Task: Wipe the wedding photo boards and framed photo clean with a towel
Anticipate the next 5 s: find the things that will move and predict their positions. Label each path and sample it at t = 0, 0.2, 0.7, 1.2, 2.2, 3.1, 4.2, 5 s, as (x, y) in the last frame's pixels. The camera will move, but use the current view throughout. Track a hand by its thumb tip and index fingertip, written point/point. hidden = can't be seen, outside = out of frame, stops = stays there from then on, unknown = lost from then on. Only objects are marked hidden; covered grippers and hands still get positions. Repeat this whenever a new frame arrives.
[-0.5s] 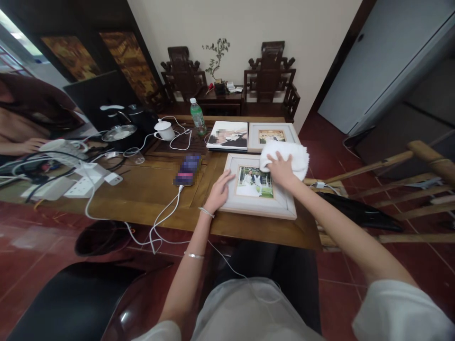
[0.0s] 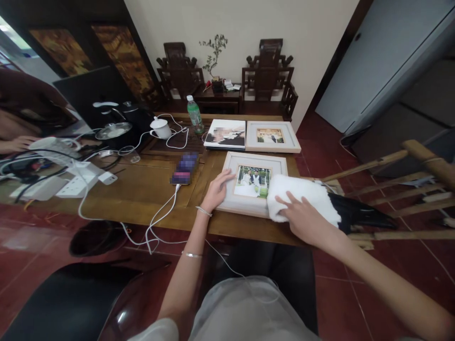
white folded towel: (300, 199) (296, 194) (291, 168) (291, 189) (282, 183) (280, 191) (279, 180) (280, 185)
right hand: (295, 218)/(278, 214) (291, 209)/(275, 205) (286, 183)/(274, 177) (286, 207)/(271, 203) (289, 190)/(269, 185) (272, 210)/(259, 203) (274, 195)/(259, 189) (276, 203)/(262, 199)

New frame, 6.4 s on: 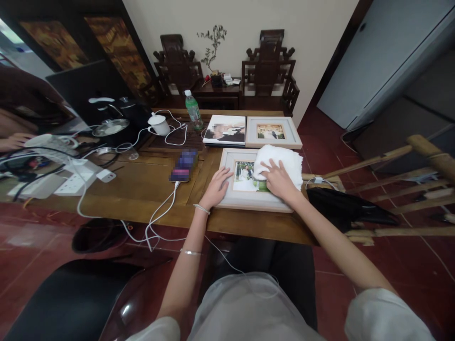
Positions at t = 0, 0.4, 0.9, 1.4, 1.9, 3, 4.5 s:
white folded towel: (279, 165) (276, 187) (273, 163) (277, 181) (269, 175) (277, 164) (274, 177)
right hand: (270, 180)/(260, 174) (267, 203)/(255, 200) (267, 175)/(253, 170) (268, 197)/(259, 194) (261, 191)/(249, 185) (268, 179)/(258, 173) (269, 194)/(256, 189)

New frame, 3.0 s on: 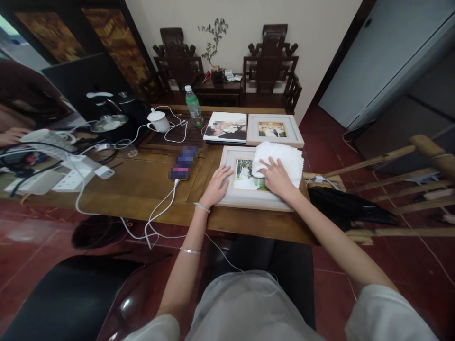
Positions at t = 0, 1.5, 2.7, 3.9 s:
white folded towel: (278, 162) (275, 175) (274, 167) (274, 180)
right hand: (268, 178)/(258, 171) (269, 192)/(256, 188) (266, 182)/(256, 177) (264, 197)/(254, 192)

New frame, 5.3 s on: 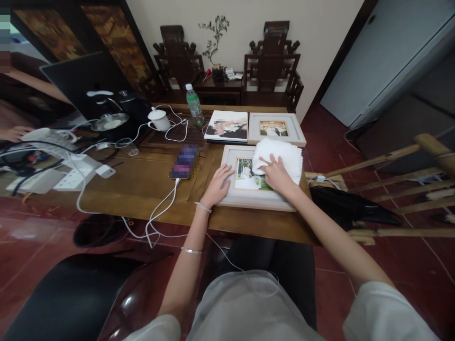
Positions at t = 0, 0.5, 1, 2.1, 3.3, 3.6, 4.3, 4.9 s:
white folded towel: (277, 159) (275, 186) (287, 160) (291, 194) (258, 147) (295, 150) (290, 175) (282, 175)
right hand: (269, 173)/(258, 168) (273, 203)/(256, 200) (279, 176)/(267, 169) (285, 216)/(271, 214) (247, 162)/(238, 159) (284, 159)/(276, 155) (282, 190)/(269, 186) (274, 194)/(263, 189)

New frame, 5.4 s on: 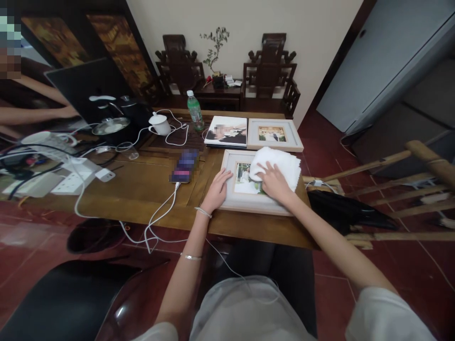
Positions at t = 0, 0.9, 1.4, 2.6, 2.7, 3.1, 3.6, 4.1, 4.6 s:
white folded towel: (275, 167) (272, 189) (274, 160) (278, 178) (283, 192) (275, 181) (274, 164) (267, 190) (276, 153)
right hand: (265, 181)/(256, 174) (264, 205)/(250, 201) (266, 175)/(255, 169) (268, 192)/(259, 191) (273, 204)/(264, 207) (270, 196)/(257, 193) (265, 181)/(254, 175) (259, 204)/(250, 204) (268, 167)/(257, 160)

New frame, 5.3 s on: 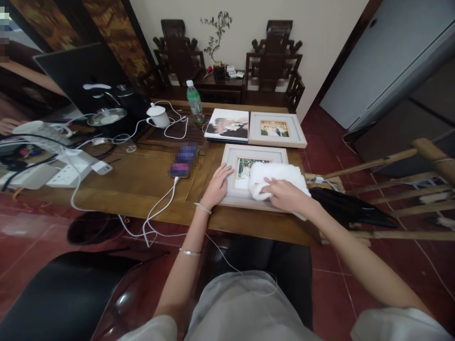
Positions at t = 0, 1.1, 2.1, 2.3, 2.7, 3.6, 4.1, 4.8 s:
white folded towel: (279, 184) (281, 180) (281, 183) (279, 180) (281, 193) (275, 174) (275, 175) (279, 188)
right hand: (276, 196)/(261, 196) (277, 191)/(264, 189) (271, 198)/(261, 193) (271, 196)/(260, 190) (274, 204)/(260, 203) (265, 189)/(255, 186) (267, 189)/(255, 182) (273, 197)/(259, 197)

